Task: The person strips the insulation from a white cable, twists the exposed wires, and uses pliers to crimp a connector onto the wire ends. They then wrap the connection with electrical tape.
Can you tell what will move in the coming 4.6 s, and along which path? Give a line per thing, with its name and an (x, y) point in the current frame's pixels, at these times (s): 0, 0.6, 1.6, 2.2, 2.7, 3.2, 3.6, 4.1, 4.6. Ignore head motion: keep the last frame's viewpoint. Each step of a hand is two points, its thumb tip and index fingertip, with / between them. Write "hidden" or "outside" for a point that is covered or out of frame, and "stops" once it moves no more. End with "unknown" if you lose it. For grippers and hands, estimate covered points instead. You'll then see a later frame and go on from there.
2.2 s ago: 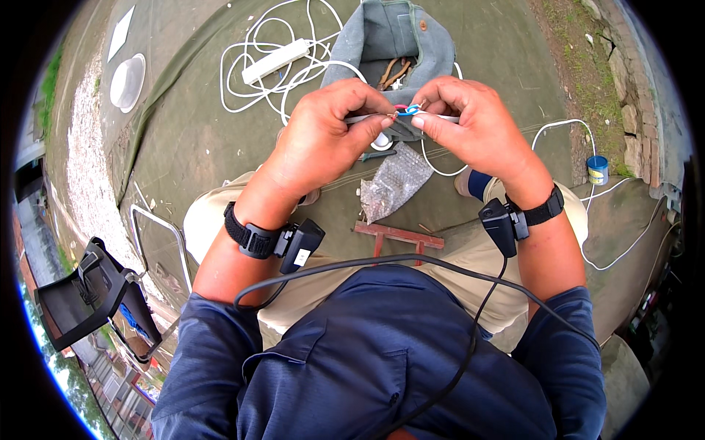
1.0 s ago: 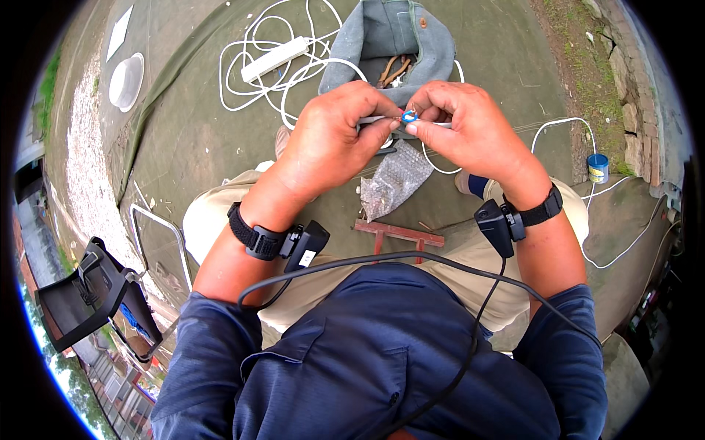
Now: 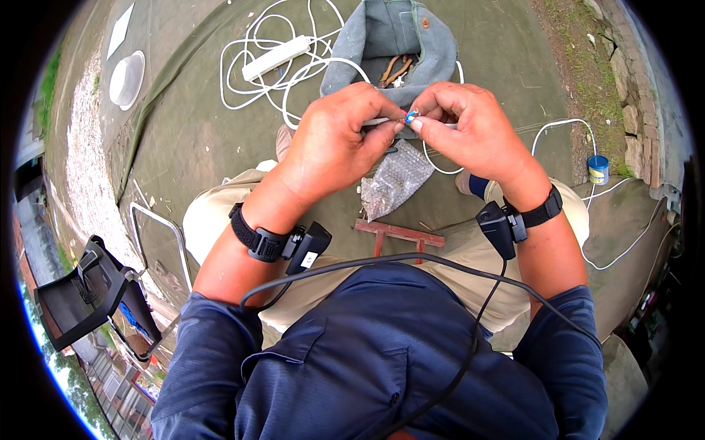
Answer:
left hand: (390, 127)/(395, 118) (394, 126)/(394, 113) (397, 130)/(396, 117) (396, 133)/(395, 120) (397, 130)/(394, 117) (399, 126)/(392, 110) (391, 124)/(387, 117) (405, 129)/(396, 110) (402, 126)/(398, 115)
right hand: (417, 124)/(418, 121) (417, 124)/(418, 123) (422, 126)/(419, 119) (425, 129)/(421, 120) (421, 123)/(416, 120) (422, 114)/(418, 112) (424, 110)/(412, 107) (424, 107)/(413, 102) (420, 115)/(412, 107)

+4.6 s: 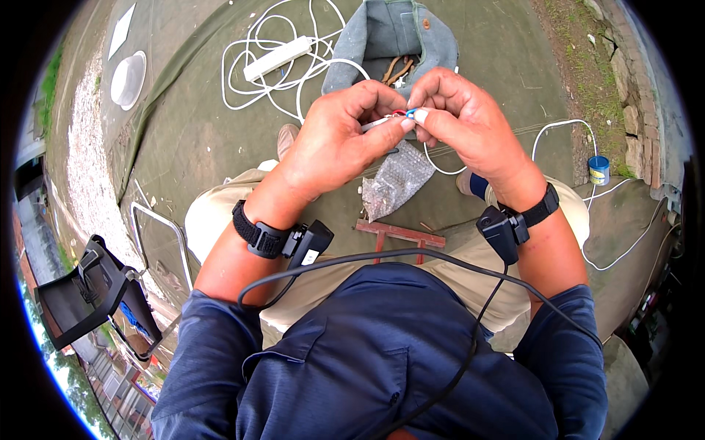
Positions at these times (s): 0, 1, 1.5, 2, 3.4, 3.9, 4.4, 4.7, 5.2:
left hand: (404, 126)/(400, 116) (398, 111)/(396, 108) (394, 110)/(395, 107) (399, 114)/(397, 109) (397, 115)/(394, 105) (395, 119)/(398, 110) (399, 125)/(400, 111) (400, 127)/(396, 101) (396, 125)/(395, 109)
right hand: (421, 115)/(414, 107) (423, 114)/(418, 106) (429, 109)/(413, 106) (416, 109)/(409, 105) (429, 110)/(420, 109) (421, 115)/(406, 112) (413, 118)/(407, 120) (417, 119)/(412, 121) (432, 110)/(424, 114)

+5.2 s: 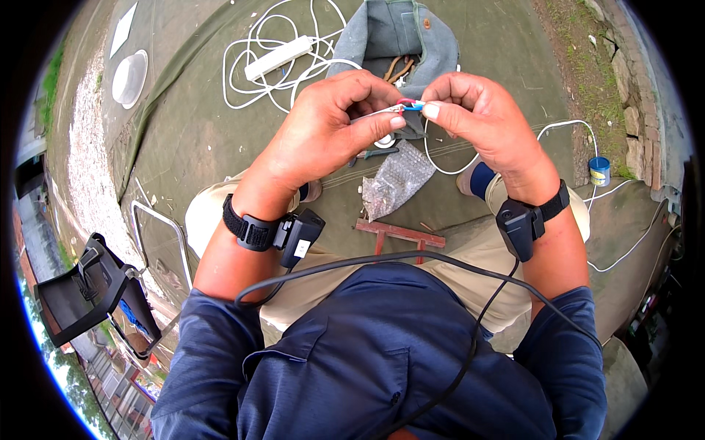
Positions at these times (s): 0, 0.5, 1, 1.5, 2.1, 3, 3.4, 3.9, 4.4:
left hand: (395, 123)/(395, 107) (401, 121)/(400, 103) (399, 119)/(395, 105) (398, 119)/(393, 105) (392, 116)/(392, 101) (390, 113)/(388, 107) (393, 114)/(389, 106) (385, 110)/(384, 103) (393, 119)/(391, 104)
right hand: (431, 107)/(423, 112) (430, 108)/(422, 111) (426, 109)/(419, 112) (422, 111)/(413, 116) (427, 107)/(415, 112) (426, 107)/(413, 109) (422, 106)/(411, 107) (417, 115)/(413, 119) (421, 109)/(416, 116)

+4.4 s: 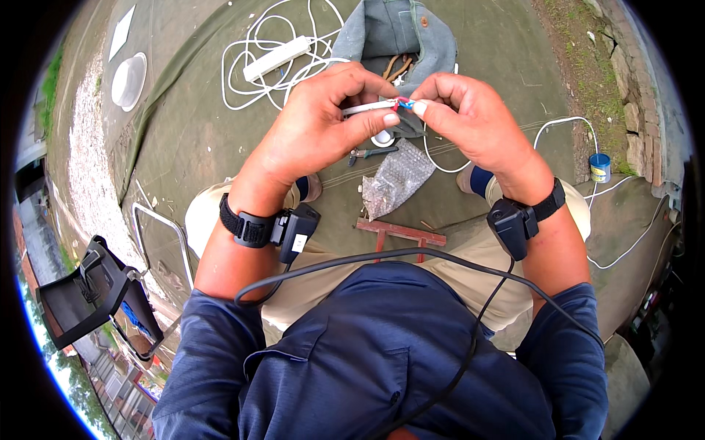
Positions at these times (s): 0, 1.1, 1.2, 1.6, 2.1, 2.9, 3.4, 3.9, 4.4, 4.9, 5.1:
white spliced cable: (403, 103) (402, 106) (402, 106) (406, 92) (452, 56) (516, 38) (487, 41) (473, 59) (483, 75) (487, 31) (487, 98)
roll of white electrical tape: (382, 136) (382, 136) (382, 136) (382, 136) (382, 136) (388, 129) hidden hidden hidden (479, 159) (431, 67)
right hand: (418, 107)/(413, 114) (416, 111)/(417, 120) (415, 111)/(416, 120) (420, 94)/(415, 104) (469, 57)/(456, 63) (532, 43)/(512, 47) (500, 32)/(495, 32) (491, 63)/(482, 48) (509, 79)/(492, 76) (514, 39)/(490, 31) (500, 48)/(453, 49)

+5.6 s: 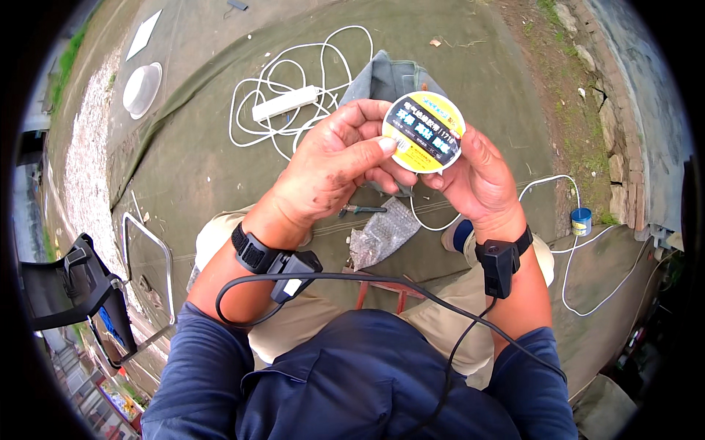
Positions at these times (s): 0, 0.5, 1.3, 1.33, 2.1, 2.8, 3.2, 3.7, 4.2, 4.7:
white spliced cable: (416, 214) (417, 214) (416, 217) (415, 217) (412, 219) (441, 166) (337, 122) (351, 114) (341, 121) (443, 176)
roll of white electrical tape: (423, 132) (428, 131) (423, 129) (424, 130) (426, 137) (418, 131) (413, 141) stops
left hand: (390, 139)/(400, 114) (393, 136)/(404, 109) (401, 136)/(407, 108) (402, 137)/(407, 108) (405, 143)/(415, 110) (409, 150)/(399, 103) (411, 154)/(397, 107) (394, 140)/(392, 111) (398, 132)/(386, 125) (397, 122)/(382, 121)
right hand: (471, 124)/(425, 122) (475, 121)/(430, 124) (468, 126)/(424, 130) (470, 126)/(425, 129) (474, 130)/(425, 133) (452, 118)/(417, 122) (447, 124)/(415, 137) (418, 144)/(406, 139) (421, 142)/(411, 146) (436, 136)/(416, 139)

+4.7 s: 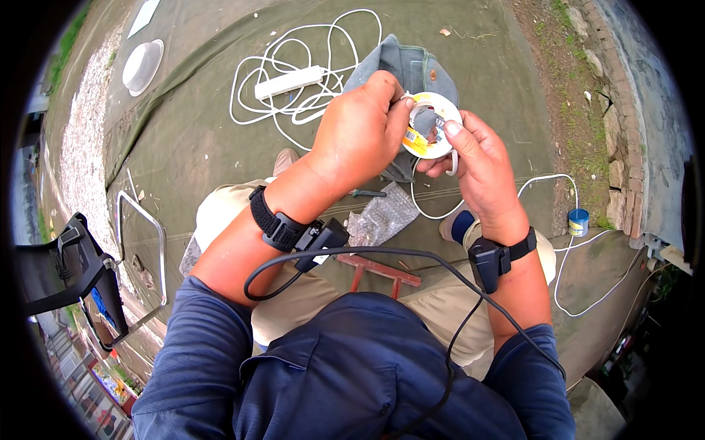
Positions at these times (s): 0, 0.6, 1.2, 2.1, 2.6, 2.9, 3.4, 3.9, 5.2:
white spliced cable: (454, 163) (408, 96) (415, 204) (416, 205) (416, 205) (431, 107) (438, 105) (431, 115) (444, 102)
roll of white electrical tape: (430, 125) (444, 115) (430, 125) (428, 126) (424, 128) (429, 120) (439, 119) (434, 124) (443, 110)
left hand: (410, 105)/(395, 103) (393, 116)/(398, 108) (404, 112)/(403, 96) (399, 109)/(400, 97) (396, 109)/(394, 99) (395, 112)/(399, 96) (412, 139)/(425, 121) (422, 150)/(420, 141) (421, 141)/(435, 126)
right hand: (450, 121)/(428, 123) (467, 119)/(445, 113) (441, 133)/(432, 125) (435, 135)/(428, 126) (430, 140)/(423, 127) (445, 127)/(428, 116) (465, 115)/(438, 114) (454, 116)/(432, 121) (469, 105)/(444, 109)

